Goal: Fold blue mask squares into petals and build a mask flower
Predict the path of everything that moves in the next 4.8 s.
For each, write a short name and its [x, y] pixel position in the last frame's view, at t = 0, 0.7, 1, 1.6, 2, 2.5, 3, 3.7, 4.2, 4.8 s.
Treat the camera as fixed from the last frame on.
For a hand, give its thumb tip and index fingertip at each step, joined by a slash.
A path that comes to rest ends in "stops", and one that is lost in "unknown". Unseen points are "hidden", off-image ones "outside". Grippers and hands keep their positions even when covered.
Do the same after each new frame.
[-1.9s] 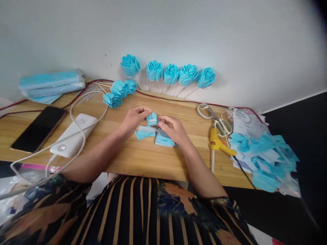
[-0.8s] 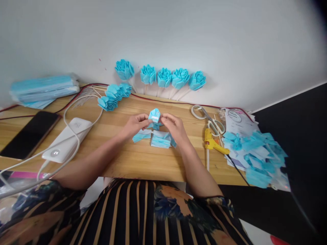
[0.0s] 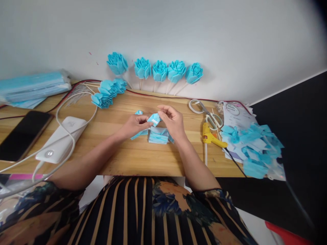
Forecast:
folded blue mask petal: [154, 120] [153, 120] [154, 123] [149, 111] [150, 112] [158, 105] [153, 108] [153, 121] [152, 117] [149, 111]
left hand: [155, 124]/[145, 128] [154, 125]/[145, 128] [156, 127]/[144, 129] [151, 115]/[144, 122] [153, 116]/[143, 123] [138, 103]/[137, 108] [149, 111]/[147, 114] [154, 124]/[148, 126] [154, 122]/[147, 124] [150, 118]/[145, 121]
right hand: [158, 112]/[157, 107] [157, 112]/[155, 105] [155, 114]/[154, 107] [152, 116]/[154, 119] [151, 118]/[155, 120] [159, 112]/[161, 115] [154, 116]/[157, 118] [155, 113]/[156, 117] [163, 107]/[158, 110] [151, 118]/[154, 120]

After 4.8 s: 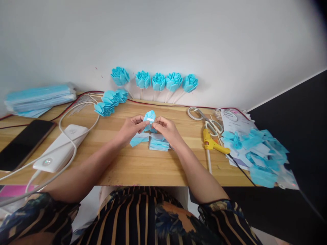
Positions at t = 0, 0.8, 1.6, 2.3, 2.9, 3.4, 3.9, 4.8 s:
folded blue mask petal: [150, 117] [144, 126] [145, 126] [149, 119] [151, 121] [152, 120] [146, 126] [146, 126]
left hand: [151, 124]/[145, 128] [146, 118]/[143, 123] [147, 118]/[143, 124] [151, 124]/[145, 126] [150, 123]/[146, 127] [149, 118]/[146, 124] stops
right hand: [152, 124]/[154, 127] [149, 130]/[150, 131] [149, 127]/[152, 130] [153, 124]/[156, 127] [154, 123]/[157, 127] [155, 122]/[158, 126] [150, 129]/[149, 129] [152, 127]/[148, 126]

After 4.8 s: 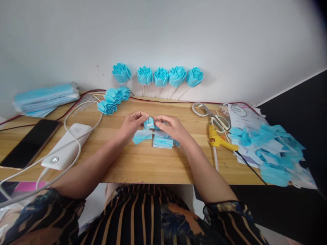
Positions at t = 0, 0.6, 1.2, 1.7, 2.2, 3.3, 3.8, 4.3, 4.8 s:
folded blue mask petal: [149, 123] [153, 117] [158, 126] [158, 122] [152, 114] [148, 124] [149, 125] stops
left hand: [151, 115]/[146, 122] [155, 122]/[150, 124] [158, 129]/[153, 130] [159, 128]/[154, 130] [154, 120]/[147, 126] [150, 117]/[147, 121] [150, 117]/[147, 122] [152, 120]/[148, 123] [152, 120]/[148, 124]
right hand: [155, 125]/[152, 124] [156, 120]/[160, 125] [159, 118]/[156, 115] [162, 115]/[161, 109] [165, 110]/[159, 110] [153, 125]/[155, 127] [159, 119]/[154, 112] [157, 121]/[156, 122] [155, 123]/[154, 124]

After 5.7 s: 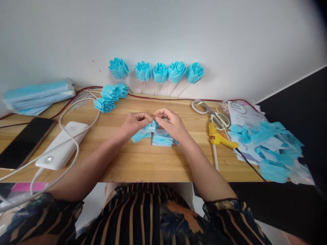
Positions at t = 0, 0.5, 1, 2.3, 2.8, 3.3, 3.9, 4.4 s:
white-handled scissors: [216, 116] [216, 116] [216, 116] [223, 110] [215, 115] [230, 103] [192, 122] [181, 109]
small white tape strip: hidden hidden hidden hidden [208, 89] [234, 71] [207, 73] [204, 113]
left hand: [154, 121]/[150, 124] [154, 115]/[153, 122] [145, 114]/[146, 119] [146, 113]/[144, 120] [146, 114]/[144, 120] [148, 114]/[147, 121] [180, 130]/[180, 130] [180, 117]/[176, 118]
right hand: [156, 119]/[155, 116] [160, 114]/[159, 110] [201, 98]/[197, 93] [202, 101]/[201, 100] [206, 93]/[207, 92] [231, 70]/[235, 73] [207, 64]/[202, 74] [222, 93]/[194, 104]

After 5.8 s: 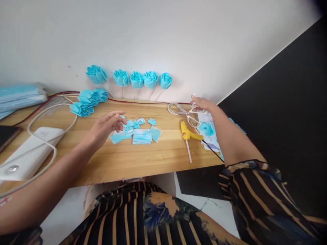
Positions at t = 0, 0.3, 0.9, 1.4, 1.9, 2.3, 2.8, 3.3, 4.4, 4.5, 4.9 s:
folded blue mask petal: [129, 127] [129, 127] [129, 127] [129, 127] [129, 127] [129, 127] [127, 130] [132, 117] [130, 114] [130, 113] [128, 111]
small white tape strip: [195, 95] [165, 111] [146, 123] [140, 124] [148, 98] [139, 106] [128, 112] [141, 98] [139, 114] [138, 112] [134, 111]
left hand: [122, 115]/[125, 114] [141, 118]/[143, 124] [146, 126]/[141, 132] [140, 128]/[137, 135] [122, 102]/[124, 104] [127, 119]/[128, 120] [124, 116]/[123, 122] [131, 112]/[132, 122] [131, 117]/[129, 122] [131, 117]/[130, 122] [131, 115]/[127, 120]
right hand: [189, 89]/[190, 100] [164, 108]/[167, 114] [146, 120]/[154, 125] [141, 124]/[142, 125] [151, 95]/[151, 102] [141, 111]/[141, 107] [132, 130]/[126, 114] [136, 116]/[141, 99] [140, 112]/[141, 114] [141, 111]/[141, 113] [138, 112]/[135, 114]

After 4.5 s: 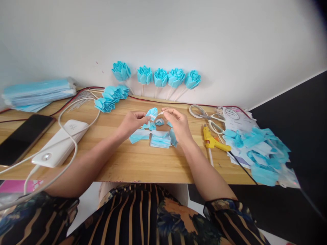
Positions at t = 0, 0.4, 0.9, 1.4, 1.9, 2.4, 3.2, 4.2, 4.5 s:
folded blue mask petal: [152, 114] [151, 112] [151, 111] [151, 111] [150, 112] [149, 113] [154, 118] [155, 122] [155, 121]
small white tape strip: [160, 114] [156, 112] [155, 112] [154, 111] [154, 113] [151, 114] [155, 119] stops
right hand: [164, 113]/[163, 114] [161, 114]/[157, 115] [161, 114]/[158, 114] [161, 114]/[158, 113] [160, 114]/[156, 114] [158, 115]/[154, 115] [155, 120]/[155, 106] [156, 122]/[154, 108] [158, 121]/[156, 106]

